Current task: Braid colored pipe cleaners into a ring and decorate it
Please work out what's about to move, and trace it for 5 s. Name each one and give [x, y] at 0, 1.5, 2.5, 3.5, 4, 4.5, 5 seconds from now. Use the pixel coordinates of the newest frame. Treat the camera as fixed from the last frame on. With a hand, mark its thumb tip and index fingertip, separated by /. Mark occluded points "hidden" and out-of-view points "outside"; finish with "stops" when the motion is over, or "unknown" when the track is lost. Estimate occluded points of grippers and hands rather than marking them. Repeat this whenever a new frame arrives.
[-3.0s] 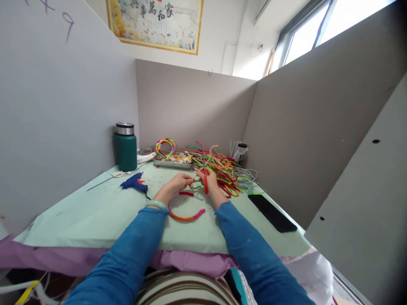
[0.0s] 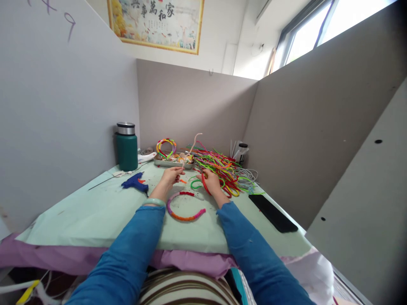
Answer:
pale pink pipe cleaner: [192, 147] [192, 159] [189, 159] stops
right hand: [197, 175]/[199, 172] [193, 182]/[194, 177] [196, 181]/[197, 173] [198, 180]/[197, 174] [198, 180]/[197, 175] [194, 182]/[196, 175] [193, 183]/[196, 176]

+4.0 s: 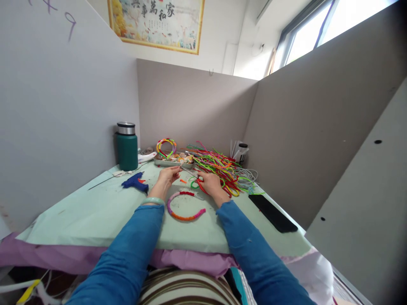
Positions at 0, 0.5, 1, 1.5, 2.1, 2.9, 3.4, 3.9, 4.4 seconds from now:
red-handled scissors: [196, 178] [196, 178] [196, 178] [196, 178] [209, 174] hidden hidden hidden hidden
pale pink pipe cleaner: [189, 159] [188, 159] [188, 159] [188, 159] [192, 161] [205, 165] [208, 164] [210, 166] [205, 168]
left hand: [181, 170]/[180, 167] [181, 169]/[179, 167] [181, 171]/[179, 167] [181, 170]/[179, 167] [184, 170]/[183, 168] [197, 182]/[197, 182] [195, 179]/[196, 176] [193, 177]/[193, 176] [190, 176]/[191, 178]
right hand: [198, 180]/[197, 175] [195, 182]/[196, 175] [193, 183]/[196, 176] [193, 183]/[196, 178] [207, 174]/[208, 176] [197, 172]/[198, 176] [198, 171]/[199, 174] [200, 171]/[200, 174] [194, 174]/[195, 175]

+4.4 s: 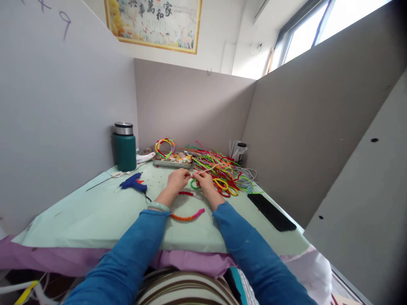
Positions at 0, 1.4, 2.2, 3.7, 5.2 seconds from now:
pale pink pipe cleaner: [204, 168] [206, 166] [209, 159] [207, 168] [218, 163]

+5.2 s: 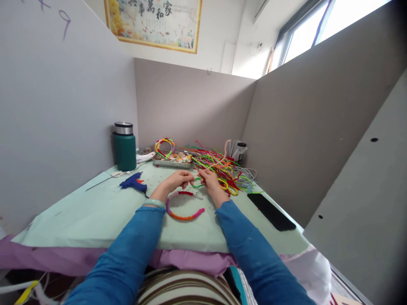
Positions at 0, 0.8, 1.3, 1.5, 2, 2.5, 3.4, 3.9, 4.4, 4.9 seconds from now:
pale pink pipe cleaner: [218, 163] [215, 162] [211, 163] [210, 163] [201, 170] [194, 171] [192, 174] [195, 175] [192, 172] [192, 173]

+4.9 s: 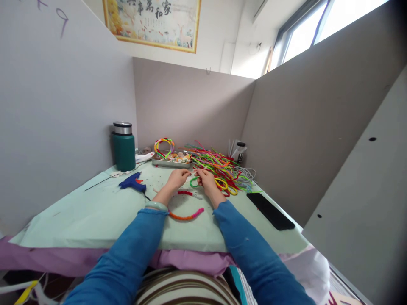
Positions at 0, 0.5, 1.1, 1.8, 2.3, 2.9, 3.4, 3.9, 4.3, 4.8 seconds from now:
pale pink pipe cleaner: [191, 173] [192, 176] [194, 175] [196, 175] [199, 171] [204, 167] [205, 166] [209, 159] [216, 162] [219, 162]

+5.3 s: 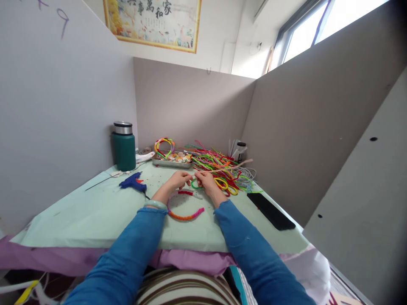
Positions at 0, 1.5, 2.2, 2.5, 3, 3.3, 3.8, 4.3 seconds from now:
pale pink pipe cleaner: [226, 169] [232, 170] [222, 166] [225, 166] [222, 161] [220, 161] [217, 159] [208, 155]
left hand: [194, 177]/[192, 182] [188, 187]/[187, 190] [188, 186]/[188, 185] [191, 183]/[190, 184] [191, 184]/[190, 185] [192, 182]/[188, 186] [192, 183]/[189, 185] [194, 182]/[191, 184]

